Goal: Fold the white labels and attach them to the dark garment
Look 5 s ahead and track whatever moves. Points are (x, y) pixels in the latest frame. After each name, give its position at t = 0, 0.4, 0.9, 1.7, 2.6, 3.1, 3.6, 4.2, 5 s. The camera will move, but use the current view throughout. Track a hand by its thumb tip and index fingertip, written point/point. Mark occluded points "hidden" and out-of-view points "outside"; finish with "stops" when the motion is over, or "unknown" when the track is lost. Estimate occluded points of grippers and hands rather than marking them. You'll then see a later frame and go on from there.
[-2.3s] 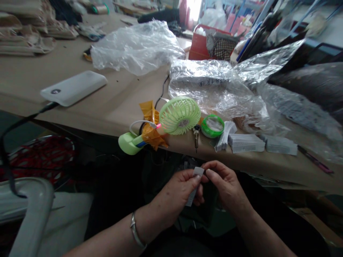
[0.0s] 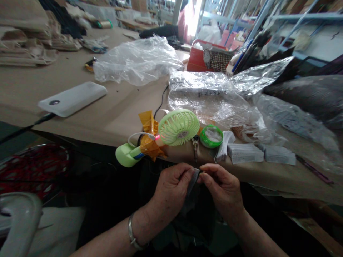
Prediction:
white printed label set: hidden hidden hidden hidden (214, 193) (213, 198) (214, 201) (209, 202) (208, 200)
white printed label: hidden hidden hidden hidden hidden (243, 173) (214, 207) hidden hidden
left hand: (194, 171)/(197, 180) (189, 185)/(194, 183) (194, 193)/(197, 192) (208, 194)/(213, 197) (223, 178)/(224, 178) (222, 181)/(224, 183) (228, 185)/(227, 186) (218, 184)/(218, 186) (219, 189)/(219, 188)
right hand: (202, 176)/(200, 173) (216, 145)/(215, 134) (232, 161)/(231, 152) (229, 165)/(230, 158) (243, 178)/(244, 163) (246, 182)/(242, 180) (219, 207)/(212, 209) (264, 172)/(271, 158) (212, 214)/(204, 214)

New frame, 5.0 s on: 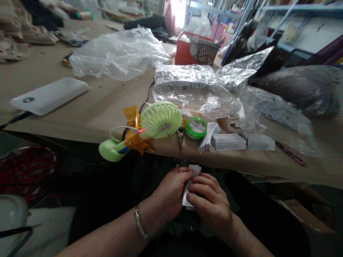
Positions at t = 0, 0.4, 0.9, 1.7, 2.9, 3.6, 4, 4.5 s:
white printed label set: (190, 187) (188, 187) (193, 192) (189, 197) (179, 179) (179, 161) stops
left hand: (201, 176)/(201, 175) (196, 170)/(198, 174) (202, 177)/(206, 182) (200, 184)/(202, 195) (187, 176)/(189, 186) (179, 162)/(183, 166) (177, 160)/(182, 165) (176, 158)/(182, 163)
right hand: (194, 199)/(186, 199) (193, 198)/(187, 200) (202, 177)/(202, 173) (196, 184)/(187, 176) (185, 173)/(185, 175) (182, 161)/(183, 165) (183, 158)/(183, 162) (183, 157)/(183, 159)

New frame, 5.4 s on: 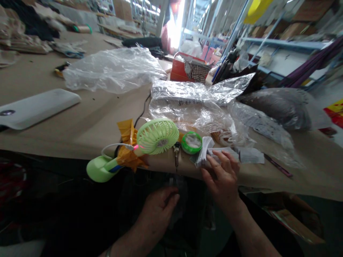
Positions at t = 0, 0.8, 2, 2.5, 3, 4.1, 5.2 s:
white printed label set: hidden (202, 185) (194, 207) (192, 206) (190, 208) (185, 208) (185, 218)
left hand: (176, 195)/(181, 194) (203, 178)/(208, 182) (206, 192)/(209, 192) (206, 191)/(207, 193) (200, 190)/(199, 193) (194, 187)/(194, 192) (197, 201)/(197, 214)
right hand: (206, 168)/(207, 157) (209, 203)/(201, 200) (200, 208)/(194, 212) (198, 212)/(190, 212) (243, 175)/(247, 162) (193, 215)/(187, 217) (194, 203)/(186, 189)

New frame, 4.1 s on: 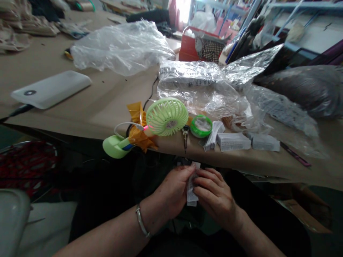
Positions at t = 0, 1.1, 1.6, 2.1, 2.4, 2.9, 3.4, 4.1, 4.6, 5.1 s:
white printed label set: (192, 185) (192, 194) (186, 190) (185, 168) (184, 161) (184, 160) (185, 159) hidden hidden hidden
left hand: (202, 167)/(201, 172) (204, 180)/(204, 191) (196, 174)/(198, 182) (191, 171)/(194, 180) (186, 164)/(190, 166) (183, 158)/(187, 163) (181, 156)/(186, 162) (182, 166)/(184, 160) (190, 174)/(194, 177) (218, 159)/(218, 163)
right hand: (199, 192)/(194, 194) (202, 181)/(194, 169) (201, 174)/(197, 163) (189, 165)/(190, 171) (188, 161)/(189, 164) (188, 157)/(189, 160) (188, 156)/(188, 160) (217, 160)/(214, 159) (217, 153)/(213, 149) (215, 183)/(208, 182)

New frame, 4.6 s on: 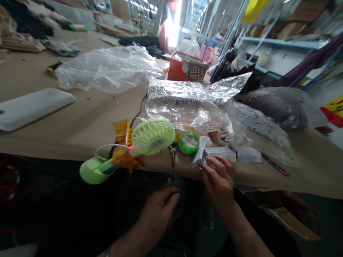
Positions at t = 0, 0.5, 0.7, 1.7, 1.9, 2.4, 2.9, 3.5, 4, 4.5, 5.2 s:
white printed label set: hidden (197, 185) (195, 192) (194, 200) (195, 199) (192, 202) (190, 202) (184, 199) (187, 203) (189, 217) (180, 213)
white printed label: hidden hidden hidden hidden hidden hidden (204, 189) (185, 198) hidden hidden hidden
left hand: (179, 195)/(184, 198) (206, 178)/(207, 181) (204, 182)/(204, 184) (207, 187)/(207, 189) (207, 188)/(206, 190) (200, 187)/(201, 193) (200, 188)/(204, 191) (193, 187)/(193, 191) (192, 188)/(197, 194) (198, 199)/(202, 213) (186, 197)/(191, 207)
right hand: (206, 170)/(202, 166) (205, 204)/(197, 204) (217, 181)/(215, 169) (202, 206)/(194, 209) (201, 209)/(194, 210) (240, 174)/(241, 162) (213, 205)/(208, 204) (191, 215)/(183, 216) (205, 198)/(203, 190) (198, 205)/(189, 198) (192, 198)/(187, 182)

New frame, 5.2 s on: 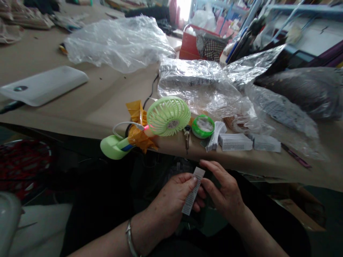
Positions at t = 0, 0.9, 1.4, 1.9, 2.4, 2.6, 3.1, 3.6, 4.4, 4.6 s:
white printed label set: (193, 191) (186, 165) (186, 162) (187, 160) (184, 168) hidden hidden hidden hidden hidden
white printed label: hidden hidden hidden hidden hidden hidden hidden (215, 169) (213, 160) (211, 162)
left hand: (199, 178)/(204, 186) (186, 166)/(190, 168) (184, 160)/(188, 164) (183, 157)/(188, 162) (183, 162)/(188, 168) (182, 165)/(185, 159) (192, 173)/(196, 175) (222, 159)/(225, 163) (223, 162)/(222, 164) (221, 165)/(221, 169)
right hand: (205, 179)/(200, 164) (191, 164)/(191, 169) (191, 159)/(190, 163) (191, 157)/(190, 161) (198, 165)/(196, 165) (222, 158)/(220, 154) (221, 155)/(217, 151) (219, 182)/(213, 181) (223, 159)/(220, 145) (217, 159)/(215, 144)

